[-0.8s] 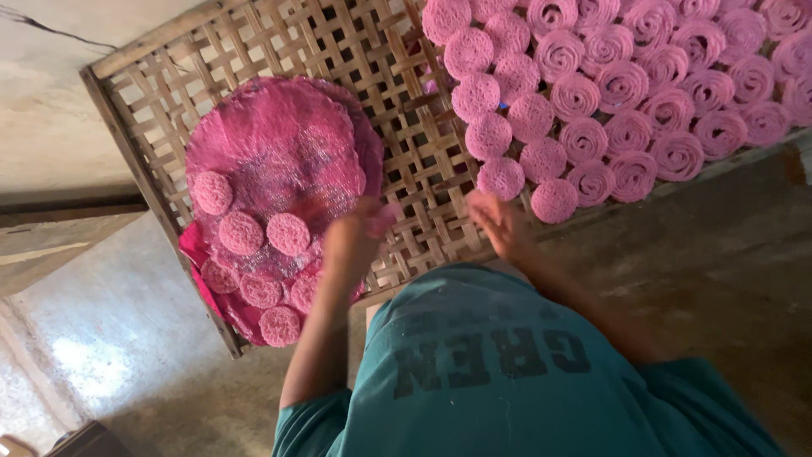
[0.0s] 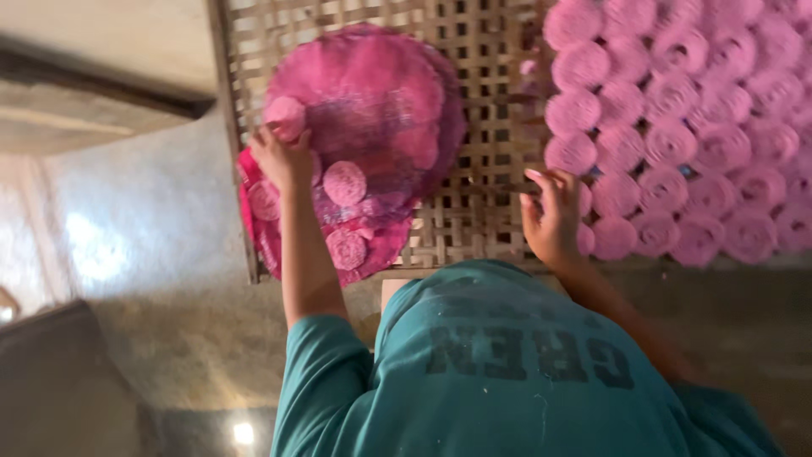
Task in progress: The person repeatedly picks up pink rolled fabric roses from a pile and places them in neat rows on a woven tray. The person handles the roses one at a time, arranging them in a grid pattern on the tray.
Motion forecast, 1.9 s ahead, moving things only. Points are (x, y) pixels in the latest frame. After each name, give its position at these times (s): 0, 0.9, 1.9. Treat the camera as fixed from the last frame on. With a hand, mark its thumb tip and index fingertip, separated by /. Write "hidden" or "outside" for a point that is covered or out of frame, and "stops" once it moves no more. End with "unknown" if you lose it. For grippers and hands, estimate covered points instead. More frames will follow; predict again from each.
pink rolled rose: (285, 118) outside outside
pink rolled rose: (308, 166) (271, 201) (441, 4)
pink rolled rose: (344, 183) (344, 183) (334, 203)
left hand: (305, 135)/(276, 125) (278, 218)/(260, 201) (332, 214)/(320, 208)
right hand: (524, 195)/(530, 173) outside (393, 82)/(400, 79)

